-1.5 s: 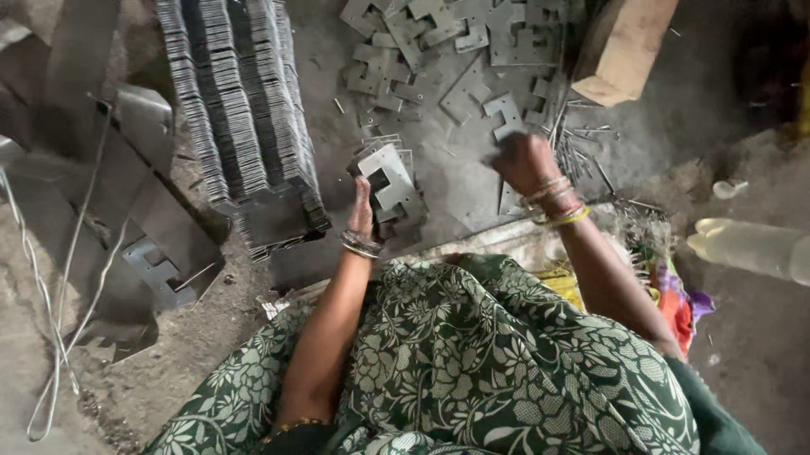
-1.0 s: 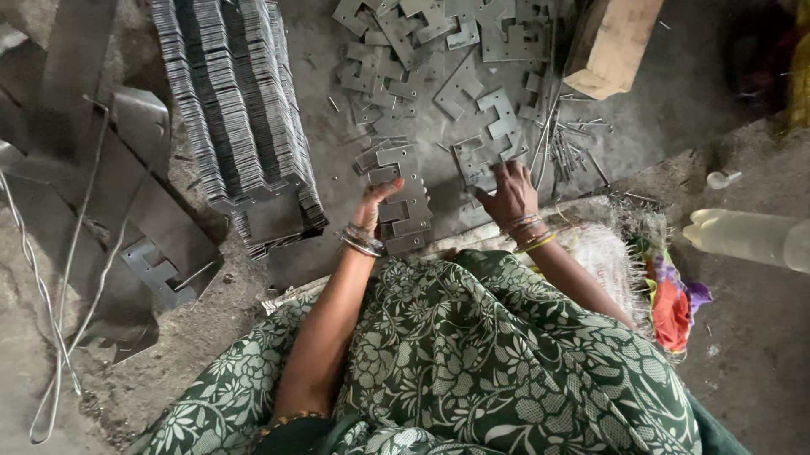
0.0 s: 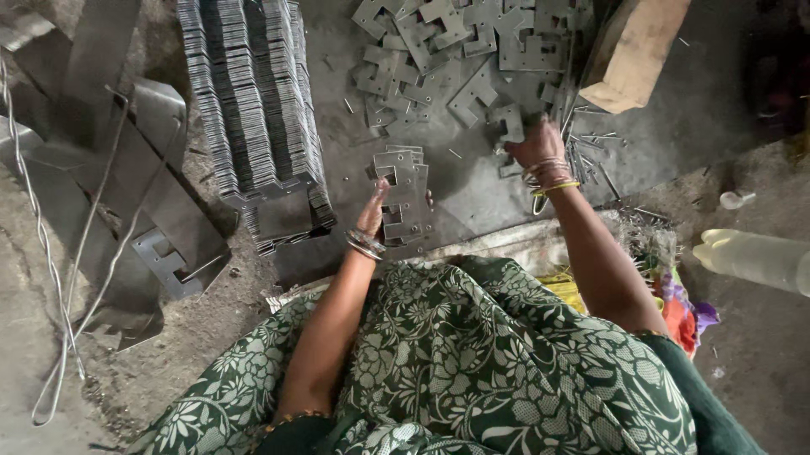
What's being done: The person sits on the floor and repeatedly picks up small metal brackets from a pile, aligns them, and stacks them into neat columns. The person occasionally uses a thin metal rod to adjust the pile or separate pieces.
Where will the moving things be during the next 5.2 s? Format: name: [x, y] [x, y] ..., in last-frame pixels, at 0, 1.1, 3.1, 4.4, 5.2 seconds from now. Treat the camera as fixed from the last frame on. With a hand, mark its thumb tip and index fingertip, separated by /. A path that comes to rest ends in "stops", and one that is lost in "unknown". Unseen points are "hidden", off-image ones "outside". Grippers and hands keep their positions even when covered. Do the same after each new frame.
left hand: [383, 176]/[416, 177] [366, 171]/[396, 169] [375, 169]/[400, 144] [270, 231]/[214, 172] [301, 235]/[270, 194]
right hand: [501, 137]/[524, 120] [475, 148]/[477, 147] [437, 218]/[446, 167] [337, 212]/[338, 145] [357, 223]/[371, 162]

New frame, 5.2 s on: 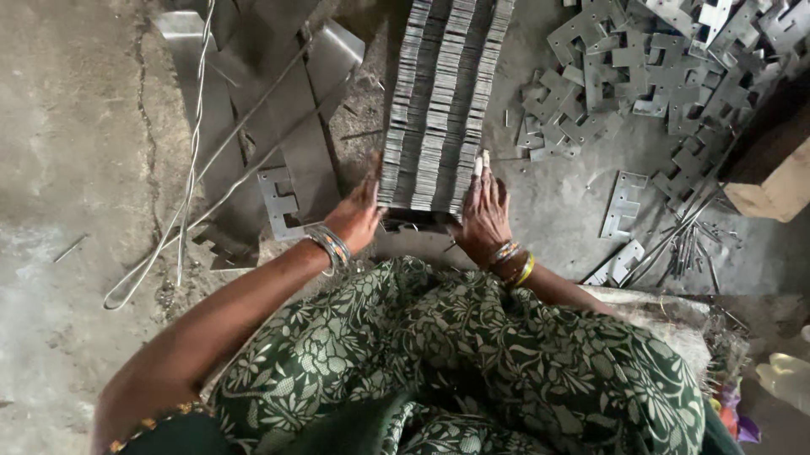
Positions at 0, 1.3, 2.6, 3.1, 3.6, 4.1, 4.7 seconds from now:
bent thin metal rod: [702, 190] [702, 190] [796, 136] [774, 135] outside outside outside
left hand: [382, 210]/[372, 162] [401, 236]/[430, 193] [367, 245]/[388, 200] [378, 244]/[391, 202] [375, 250]/[387, 210] [384, 250]/[397, 209] [380, 261]/[391, 219]
right hand: [440, 219]/[478, 168] [537, 243]/[544, 222] [670, 145]/[708, 137] [603, 190]/[636, 171] [713, 131]/[709, 135] [662, 176]/[692, 163] [724, 61]/[751, 55]

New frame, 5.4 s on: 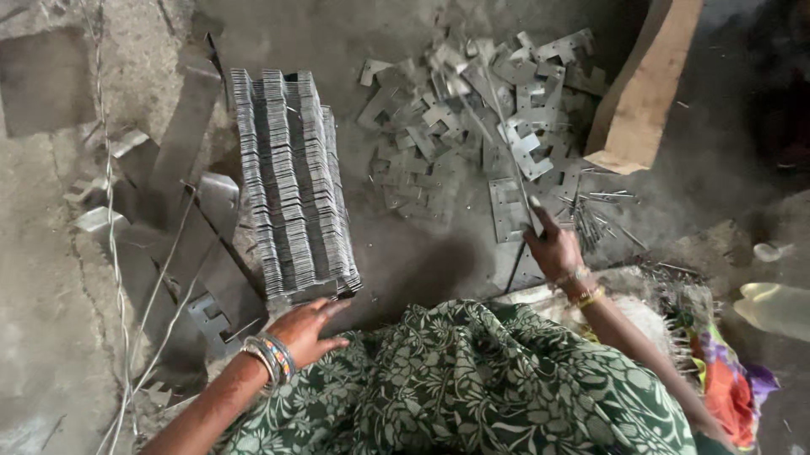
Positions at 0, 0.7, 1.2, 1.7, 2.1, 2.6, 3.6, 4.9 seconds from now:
bent thin metal rod: [496, 136] [560, 133] stops
bunch of metal brackets: hidden hidden [503, 259] [435, 234] [437, 234] [433, 229] [431, 223] [416, 235]
notched metal bracket: [526, 149] [526, 149] [526, 149] [526, 149] [528, 128] hidden hidden hidden
left hand: [345, 344]/[347, 300] [404, 310]/[415, 273] [477, 255]/[473, 251] [408, 205]/[437, 202] [427, 202]/[432, 203] [413, 206]/[427, 203] [422, 214]/[425, 206] [378, 217]/[424, 216]
right hand: [525, 227]/[534, 198] [549, 244]/[559, 238] [507, 256]/[519, 249] [510, 155]/[533, 133] [509, 183]/[512, 160] [511, 134]/[537, 123] [504, 203]/[495, 186] [503, 212]/[501, 209]

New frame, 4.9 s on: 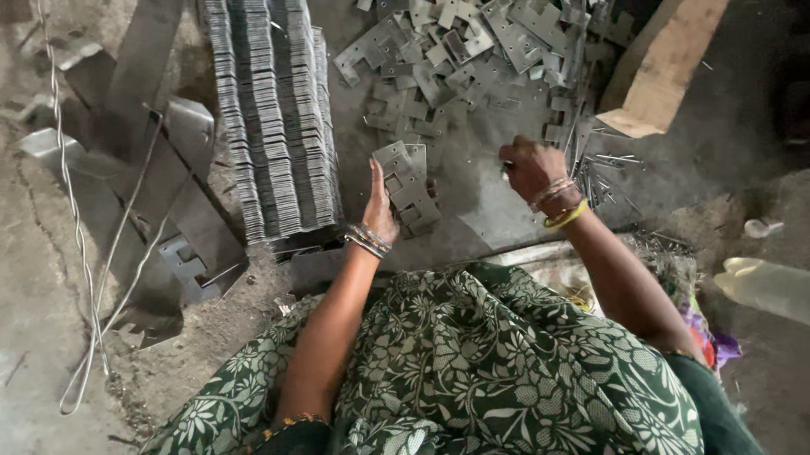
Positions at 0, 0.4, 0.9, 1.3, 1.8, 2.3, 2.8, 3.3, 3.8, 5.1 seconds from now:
bunch of metal brackets: [408, 186] [415, 199] [407, 202] [404, 196] [402, 185] [401, 189] [382, 181] [360, 176] [369, 157] [404, 188]
left hand: [368, 163]/[417, 166] [380, 191]/[390, 173] [377, 194]/[414, 187] [381, 186]/[390, 195] [368, 179]/[403, 165] [377, 183]/[399, 176] [358, 148]/[384, 148] [334, 158]/[358, 158] [327, 153]/[346, 143] [388, 173]/[411, 173]
right hand: [500, 168]/[498, 164] [456, 108]/[456, 78] [410, 68]/[400, 61] [418, 58]/[377, 36] [443, 95]/[436, 55] [470, 101]/[466, 82] [452, 153]/[439, 129] [506, 34]/[513, 11] [465, 117]/[465, 104] [508, 135]/[525, 110]

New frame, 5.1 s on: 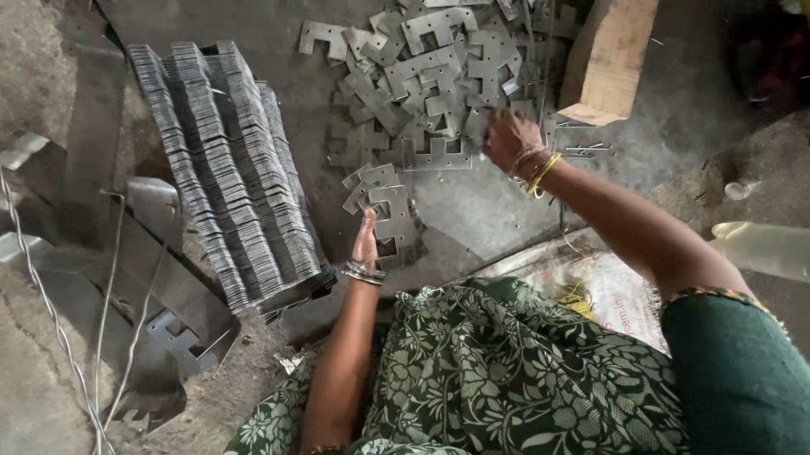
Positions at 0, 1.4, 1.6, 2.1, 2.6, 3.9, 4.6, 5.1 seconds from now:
bunch of metal brackets: [386, 212] [394, 217] [393, 216] [396, 230] [393, 213] [386, 213] [391, 217] [392, 222]
left hand: [367, 201]/[390, 196] [375, 196]/[386, 188] [360, 204]/[401, 194] [367, 217]/[398, 207] [355, 206]/[396, 192] [382, 211]/[400, 204] [364, 217]/[401, 211] [368, 216]/[403, 208]
right hand: [477, 141]/[489, 113] [448, 115]/[464, 79] [449, 103]/[467, 64] [448, 85]/[423, 56] [424, 119]/[424, 93] [441, 127]/[430, 114] [442, 152]/[419, 142] [431, 141]/[409, 129]

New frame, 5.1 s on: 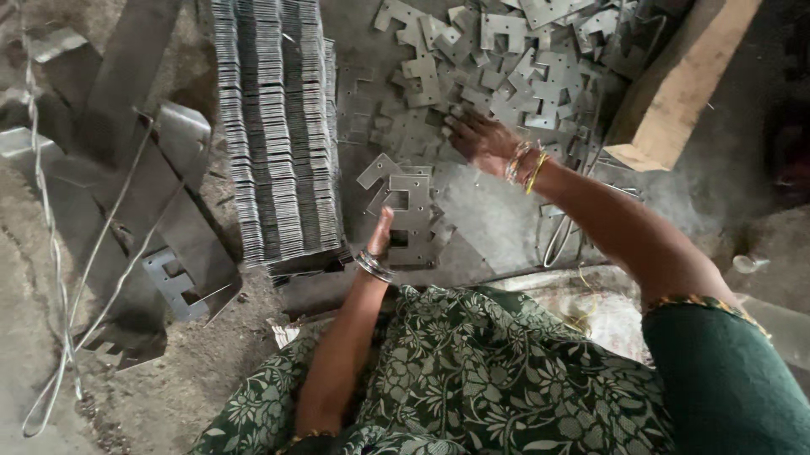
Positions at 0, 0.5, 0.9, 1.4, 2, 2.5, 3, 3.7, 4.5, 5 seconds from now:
bunch of metal brackets: [405, 212] [410, 212] [407, 226] [414, 219] [413, 213] [416, 218] [416, 213] [422, 212] [415, 216] [392, 207]
left hand: [384, 201]/[419, 202] [383, 202]/[422, 199] [401, 217]/[419, 209] [417, 220]/[423, 218] [377, 196]/[411, 193] [381, 203]/[412, 195] [386, 204]/[414, 200] [390, 201]/[422, 200] [384, 204]/[425, 200] [353, 208]/[393, 193]
right hand: [466, 143]/[447, 125] [460, 187]/[450, 158] [425, 134]/[400, 103] [488, 149]/[496, 117] [481, 180]/[509, 139] [487, 175]/[522, 135] [493, 168]/[505, 153] [493, 186]/[514, 165] [440, 259]/[431, 240] [454, 242]/[457, 209]

